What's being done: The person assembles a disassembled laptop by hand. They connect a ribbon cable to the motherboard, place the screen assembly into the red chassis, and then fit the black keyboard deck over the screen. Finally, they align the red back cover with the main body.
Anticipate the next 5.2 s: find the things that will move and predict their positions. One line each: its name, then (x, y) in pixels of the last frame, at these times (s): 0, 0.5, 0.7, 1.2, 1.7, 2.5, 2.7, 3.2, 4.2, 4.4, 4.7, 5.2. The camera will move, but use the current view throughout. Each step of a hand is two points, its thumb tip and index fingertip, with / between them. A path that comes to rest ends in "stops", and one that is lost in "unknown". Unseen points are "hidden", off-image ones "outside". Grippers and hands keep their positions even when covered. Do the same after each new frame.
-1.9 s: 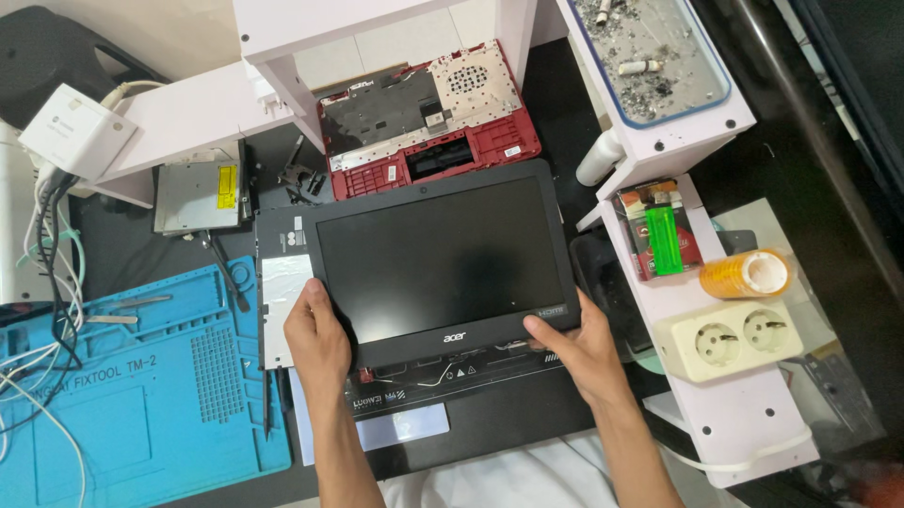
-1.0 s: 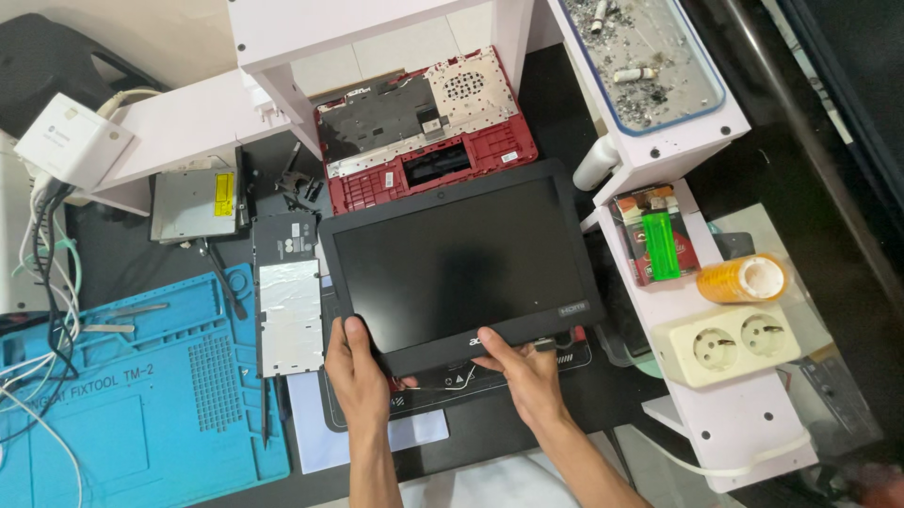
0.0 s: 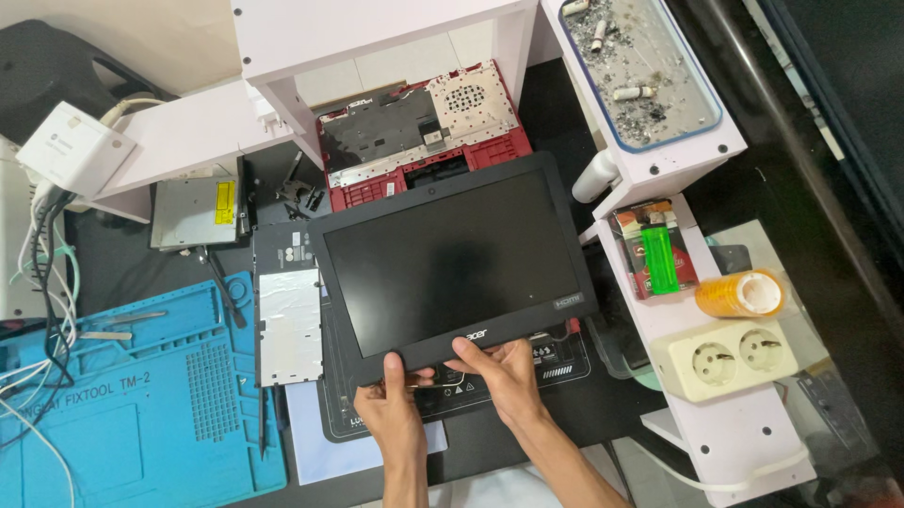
black Acer laptop screen assembly: (451, 268) (440, 271) (417, 272) (401, 278) (398, 287) (452, 290) (450, 292) (431, 322) (449, 358) (446, 358) (442, 372) (448, 377)
left hand: (391, 354)/(404, 354) (419, 357)/(412, 347) (400, 357)/(395, 349) (373, 362)/(373, 356) (446, 353)/(449, 358) (275, 412)/(346, 371) (350, 378)/(371, 380) (306, 346)/(329, 365) (311, 293)/(328, 307) (328, 278)/(332, 301) (429, 279)/(405, 301) (470, 283)/(451, 300)
right hand: (457, 342)/(457, 345) (452, 348)/(451, 348) (478, 328)/(474, 327) (525, 309)/(510, 303) (529, 318)/(514, 316) (576, 310)/(561, 305) (574, 312)/(557, 307) (560, 326)/(547, 321) (543, 270)/(542, 259) (547, 273)/(543, 262) (535, 284)/(533, 274) (536, 294)/(534, 304)

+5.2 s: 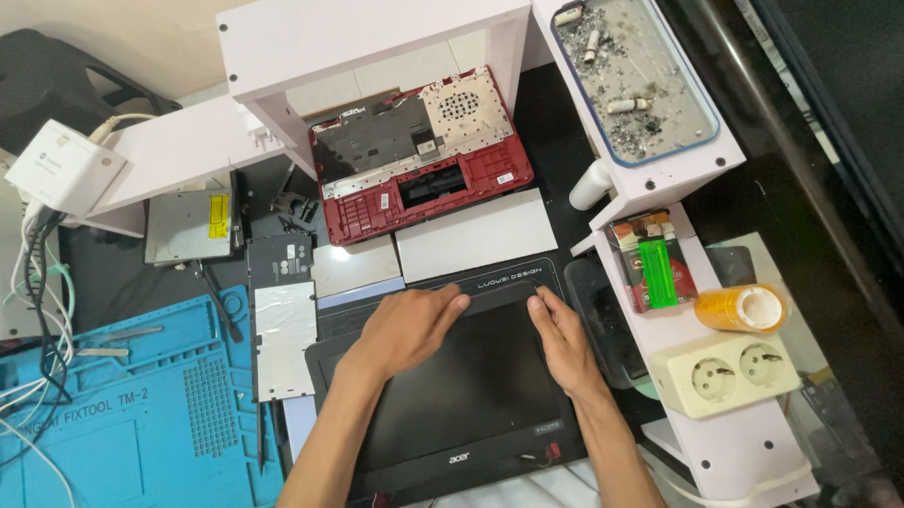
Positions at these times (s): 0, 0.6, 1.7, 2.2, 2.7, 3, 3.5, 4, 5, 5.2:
black Acer laptop screen assembly: (445, 391) (433, 406) (420, 379) (436, 352) (443, 315) (445, 304) (452, 296) (455, 294) (460, 302) (460, 302)
left hand: (464, 300)/(446, 315) (518, 297)/(496, 307) (287, 366)/(312, 371) (307, 346)/(331, 352) (316, 307)/(337, 315) (323, 296)/(341, 306) (360, 291)/(333, 281) (369, 295)/(338, 287) (362, 311)/(347, 299) (361, 314)/(346, 302)
right hand: (533, 305)/(531, 314) (523, 312)/(516, 330) (461, 287)/(453, 249) (444, 314)/(436, 257) (553, 259)/(533, 245) (533, 281)/(544, 247) (541, 278)/(550, 250) (532, 280)/(537, 261) (505, 378)/(519, 352) (498, 374)/(515, 347)

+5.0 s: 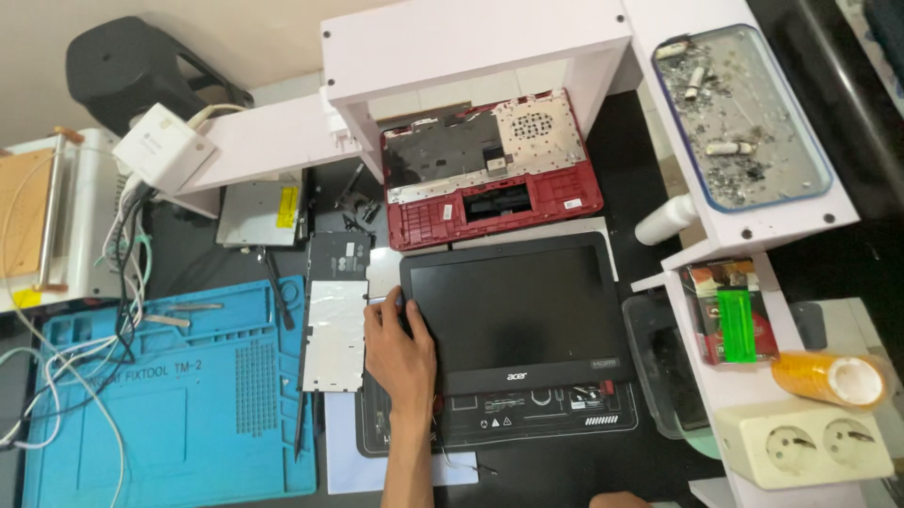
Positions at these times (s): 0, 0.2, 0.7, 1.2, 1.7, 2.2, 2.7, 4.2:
red laptop palmrest chassis: (489, 171) (489, 171) (489, 171) (489, 171) (484, 149) stops
left hand: (409, 300)/(396, 285) (408, 302)/(394, 289) (414, 302)/(400, 288) (410, 272)/(387, 257) (394, 217)/(384, 212) (385, 221)/(378, 212) (384, 220)/(382, 210) (382, 228)/(378, 221)
right hand: (566, 393)/(586, 367) (559, 386)/(582, 362) (550, 353)/(578, 327) (561, 213)/(577, 205) (579, 190)/(593, 169) (579, 186)/(592, 164) (584, 182)/(595, 163) (589, 194)/(601, 157)

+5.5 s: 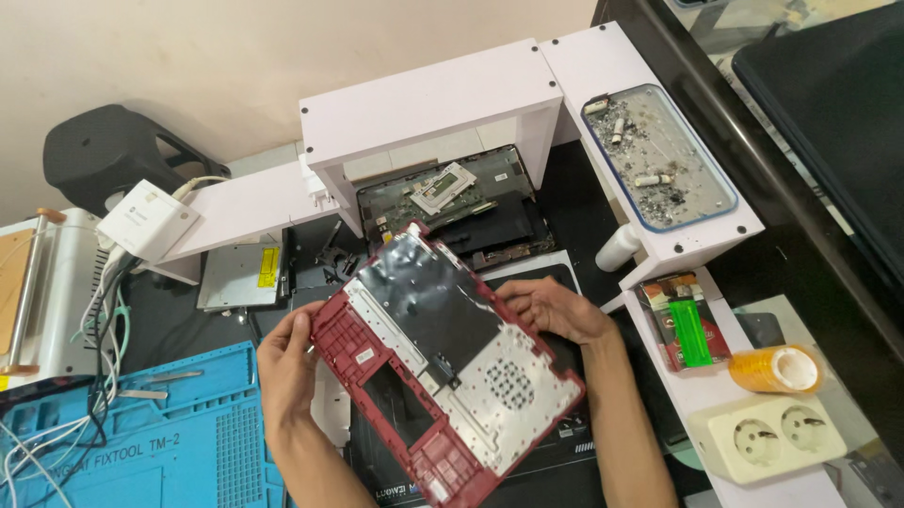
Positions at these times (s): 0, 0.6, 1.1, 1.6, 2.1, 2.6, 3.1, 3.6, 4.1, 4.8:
red laptop palmrest chassis: (441, 361) (419, 287) (423, 309) (461, 339) (475, 343) (491, 350) (485, 351) (483, 349) (484, 351) (478, 345)
left hand: (303, 313)/(320, 305) (282, 394)/(326, 346) (266, 380)/(292, 350) (326, 334)/(359, 337) (346, 326)/(376, 334) (364, 326)/(394, 336) (364, 327)/(380, 318) (376, 324)/(372, 314) (377, 327)/(375, 313) (358, 322)/(363, 311)
right hand: (548, 280)/(496, 301) (520, 286)/(506, 246) (530, 353)/(525, 307) (575, 334)/(573, 316) (588, 341)/(587, 324) (596, 352)/(601, 331) (578, 351)/(595, 311) (575, 347)/(591, 307) (574, 346)/(589, 308) (578, 336)/(589, 299)

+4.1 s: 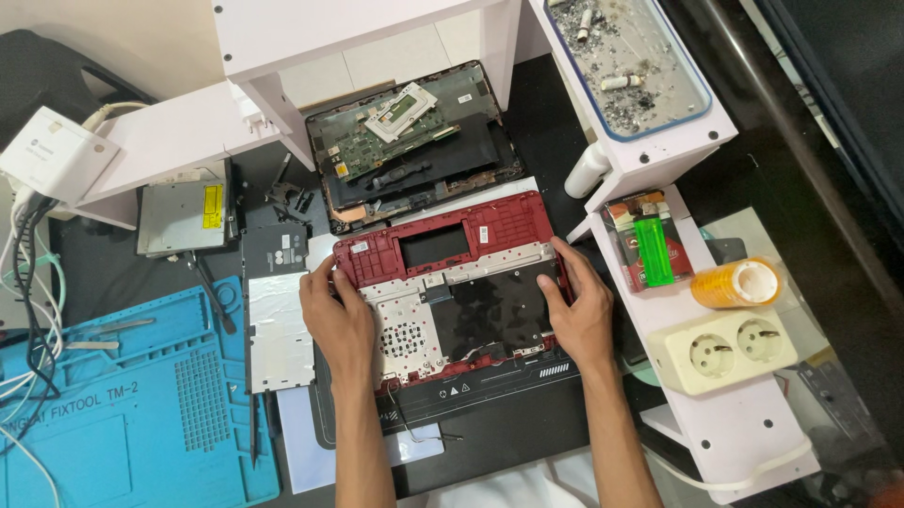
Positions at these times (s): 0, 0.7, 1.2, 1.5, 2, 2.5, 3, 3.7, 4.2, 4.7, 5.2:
black Acer laptop screen assembly: (436, 247) (436, 247) (436, 247) (436, 247) (436, 247) (436, 247) (436, 247) (436, 247) (452, 259) (454, 263) (454, 278)
red laptop palmrest chassis: (449, 288) (443, 282) (431, 271) (436, 245) (424, 169) (420, 153) (415, 142) stops
left hand: (337, 271)/(336, 258) (317, 268)/(323, 257) (303, 266)/(313, 261) (330, 286)/(317, 259) (323, 215)/(314, 194) (326, 192)/(313, 173) (328, 182)/(309, 164) (376, 224)/(373, 214) (436, 300)/(428, 270) (466, 349)/(455, 317) (462, 355)/(458, 320)
right hand: (542, 278)/(556, 238) (545, 268)/(556, 230) (531, 258)/(530, 223) (537, 237)/(537, 207) (520, 175)/(521, 133) (510, 149)/(516, 115) (506, 131)/(509, 107) (509, 154)/(527, 118) (468, 365)/(459, 316) (471, 351)/(467, 320) (477, 350)/(476, 317)

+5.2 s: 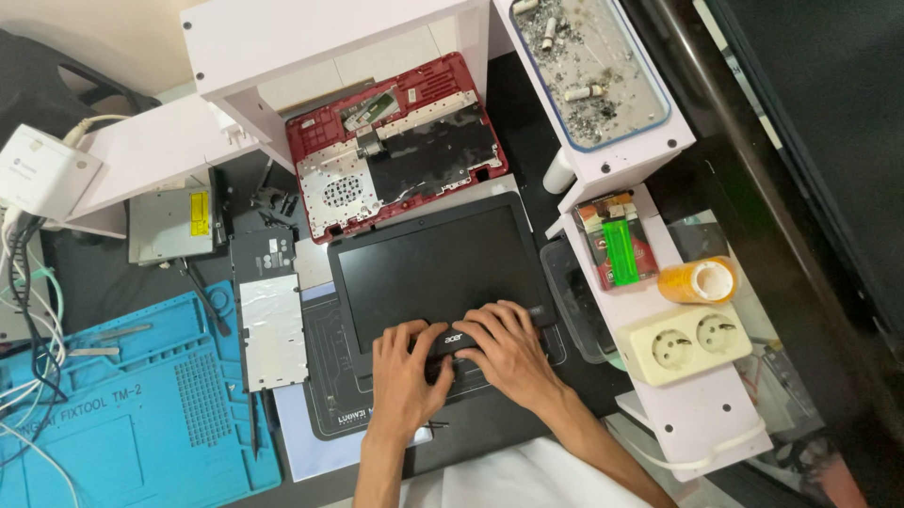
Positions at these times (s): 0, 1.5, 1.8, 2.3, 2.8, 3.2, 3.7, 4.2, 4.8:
left hand: (448, 360)/(442, 327) (455, 357)/(446, 330) (461, 356)/(445, 332) (467, 354)/(448, 329) (463, 355)/(442, 331) (464, 357)/(445, 332) (458, 352)/(441, 329) stops

